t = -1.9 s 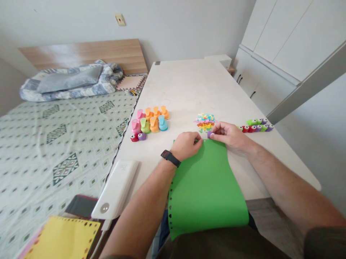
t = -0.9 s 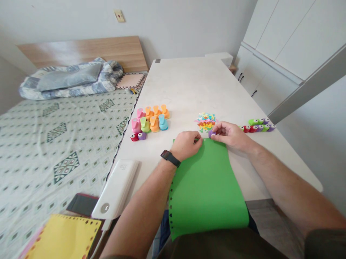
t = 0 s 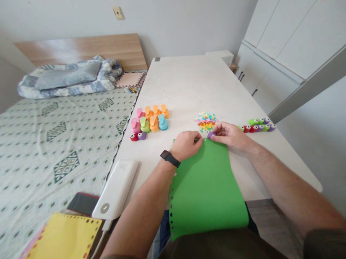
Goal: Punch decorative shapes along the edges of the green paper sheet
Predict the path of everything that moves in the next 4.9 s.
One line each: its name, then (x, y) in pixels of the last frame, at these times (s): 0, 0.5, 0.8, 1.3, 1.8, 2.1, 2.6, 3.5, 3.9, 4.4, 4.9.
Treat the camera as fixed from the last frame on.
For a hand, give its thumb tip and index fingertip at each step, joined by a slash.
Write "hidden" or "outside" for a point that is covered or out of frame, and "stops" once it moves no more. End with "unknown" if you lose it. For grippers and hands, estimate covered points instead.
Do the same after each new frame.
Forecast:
left hand: (202, 139)/(201, 142) (202, 139)/(201, 141) (201, 139)/(200, 141) (203, 138)/(202, 141) (204, 138)/(203, 141) (204, 138)/(203, 141) (204, 139)/(203, 141) (208, 139)/(205, 140) (215, 148)/(212, 137) (213, 145)/(209, 140) (210, 145)/(206, 135)
right hand: (212, 139)/(213, 133) (212, 139)/(213, 133) (212, 140)/(212, 134) (211, 140)/(208, 134) (212, 140)/(207, 133) (211, 139)/(207, 133) (211, 141)/(207, 135) (209, 141)/(207, 137) (208, 143)/(203, 137) (208, 143)/(203, 137) (208, 140)/(206, 136)

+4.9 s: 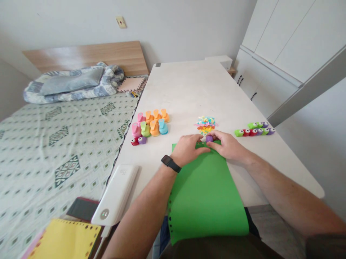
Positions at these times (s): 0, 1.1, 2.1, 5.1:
green paper sheet: (207, 191) (206, 192) (207, 193) (208, 206)
small purple craft punch: (209, 138) (214, 131) (217, 127) (149, 139)
left hand: (210, 149)/(205, 139) (206, 148)/(211, 139) (205, 148)/(206, 140) (209, 152)/(210, 147)
right hand: (207, 144)/(206, 140) (216, 126)/(211, 133) (221, 123)/(216, 126) (148, 130)/(152, 128)

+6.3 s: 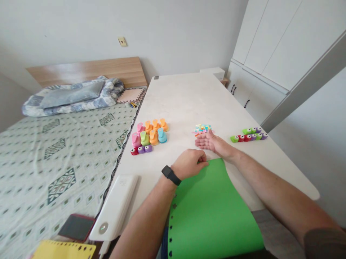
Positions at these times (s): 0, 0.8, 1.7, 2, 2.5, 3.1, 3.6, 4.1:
green paper sheet: (211, 210) (210, 207) (209, 207) (211, 209) (210, 198) stops
left hand: (207, 164)/(205, 164) (205, 161)/(204, 161) (205, 160)/(203, 158) (208, 163)/(207, 155) (202, 153)/(203, 150) (198, 149)/(198, 150) stops
right hand: (210, 128)/(197, 138) (218, 125)/(207, 132) (222, 125)/(213, 131) (222, 126)/(213, 132) (209, 145)/(208, 147) (212, 144)/(211, 144) (237, 124)/(238, 120) (248, 128)/(249, 129)

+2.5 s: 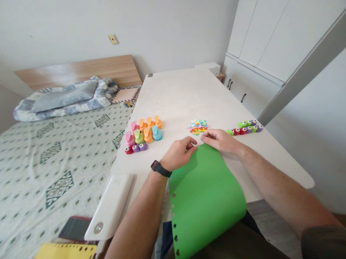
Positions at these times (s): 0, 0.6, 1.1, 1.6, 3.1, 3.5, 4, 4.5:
small lime green craft punch: (242, 124) (242, 124) (242, 125) (242, 125) (203, 135) stops
left hand: (196, 149)/(198, 146) (192, 144)/(193, 145) stops
right hand: (203, 140)/(202, 142) (206, 139)/(205, 139) (231, 117)/(232, 113) (243, 122)/(244, 122) (204, 136)/(208, 134) stops

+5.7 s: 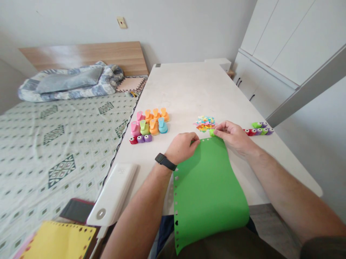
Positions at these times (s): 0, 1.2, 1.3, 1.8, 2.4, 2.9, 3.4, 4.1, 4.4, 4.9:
right hand: (214, 132)/(216, 131) (212, 135)/(215, 133) (213, 135)/(215, 133) (212, 137)/(216, 134) (210, 141)/(212, 136) (210, 140)/(209, 135) (211, 141)/(208, 136) (211, 141)/(209, 138) stops

